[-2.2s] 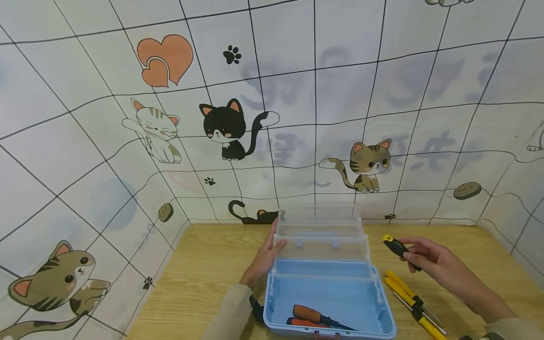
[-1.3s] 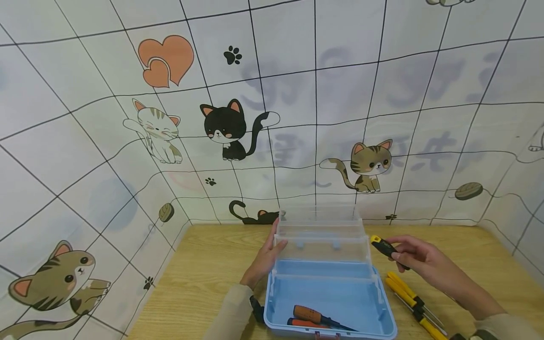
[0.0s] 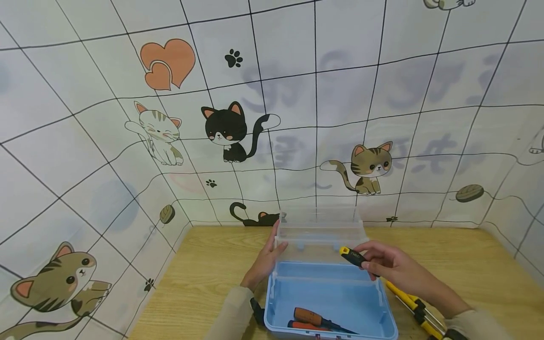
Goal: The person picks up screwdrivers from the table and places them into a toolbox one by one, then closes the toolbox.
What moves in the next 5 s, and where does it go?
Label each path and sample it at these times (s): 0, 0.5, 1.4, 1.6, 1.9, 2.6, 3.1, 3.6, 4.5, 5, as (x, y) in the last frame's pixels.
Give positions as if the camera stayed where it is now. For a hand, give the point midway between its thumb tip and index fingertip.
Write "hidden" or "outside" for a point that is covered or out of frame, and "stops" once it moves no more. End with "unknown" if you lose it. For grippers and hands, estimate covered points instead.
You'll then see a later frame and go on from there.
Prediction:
black screwdriver with yellow end cap: (361, 262) (350, 269) (328, 285) (324, 289) (319, 295) (313, 308) (313, 311) (313, 313) (314, 316) (314, 319)
right hand: (362, 258) (351, 265) (327, 281) (322, 285) (318, 290) (311, 305) (311, 309) (310, 311) (310, 313) (311, 317)

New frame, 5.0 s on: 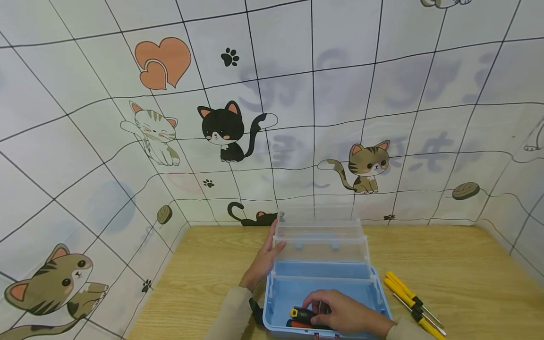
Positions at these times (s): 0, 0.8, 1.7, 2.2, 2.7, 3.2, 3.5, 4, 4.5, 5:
right hand: (309, 316) (310, 316) (314, 311) (317, 309) (318, 308) (321, 299) (329, 289) (347, 270) (365, 258) (380, 253)

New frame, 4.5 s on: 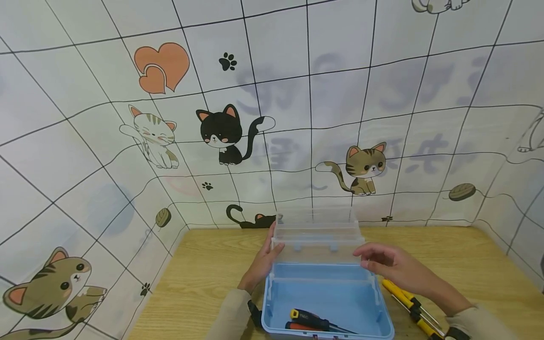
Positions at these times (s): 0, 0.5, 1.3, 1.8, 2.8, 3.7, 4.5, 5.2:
slim yellow screwdriver with black collar: (412, 299) (412, 299) (412, 299) (412, 299) (412, 299) (413, 292) (415, 287) (415, 285)
right hand: (362, 259) (377, 253) (398, 258) (404, 266) (403, 283) (402, 280) (406, 275) (403, 274)

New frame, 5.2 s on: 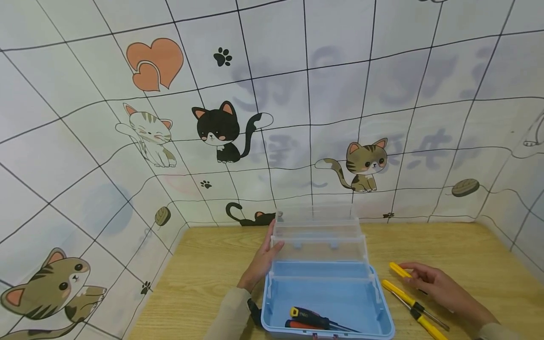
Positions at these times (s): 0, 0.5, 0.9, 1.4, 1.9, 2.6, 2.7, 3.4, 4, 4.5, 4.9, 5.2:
slim yellow screwdriver with black collar: (416, 284) (415, 281) (415, 276) (415, 271) (412, 267) (406, 263) (403, 263) (381, 265) (367, 267) (357, 267) (350, 267) (347, 269)
right hand: (405, 272) (406, 269) (407, 265) (406, 259) (405, 257) (399, 254) (395, 253) (372, 257) (358, 260) (346, 262) (339, 263) (335, 265)

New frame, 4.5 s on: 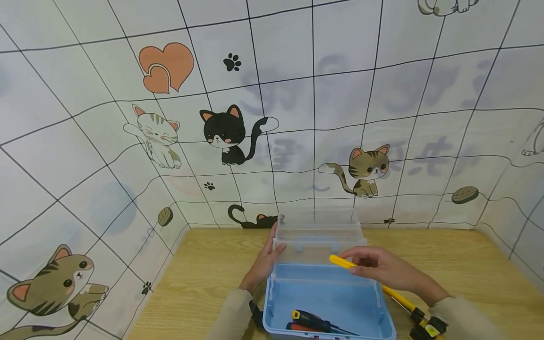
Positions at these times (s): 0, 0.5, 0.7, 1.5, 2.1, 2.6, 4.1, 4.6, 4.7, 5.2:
slim yellow screwdriver with black collar: (360, 270) (352, 270) (349, 272) (343, 274) (339, 274) (337, 275) stops
right hand: (349, 264) (342, 266) (338, 268) (332, 271) (328, 271) (325, 271) (324, 275) stops

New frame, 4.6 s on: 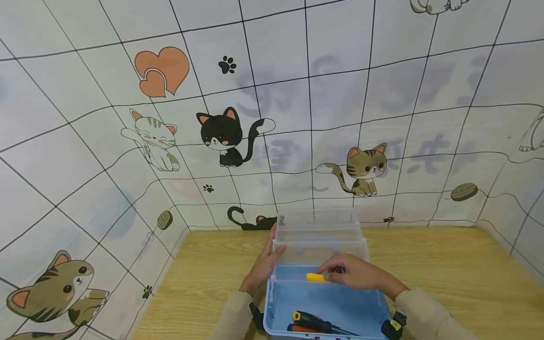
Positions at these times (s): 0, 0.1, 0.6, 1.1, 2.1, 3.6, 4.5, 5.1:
right hand: (324, 276) (324, 276) (325, 275) (326, 272) (365, 254) (401, 276) (403, 284) (403, 289)

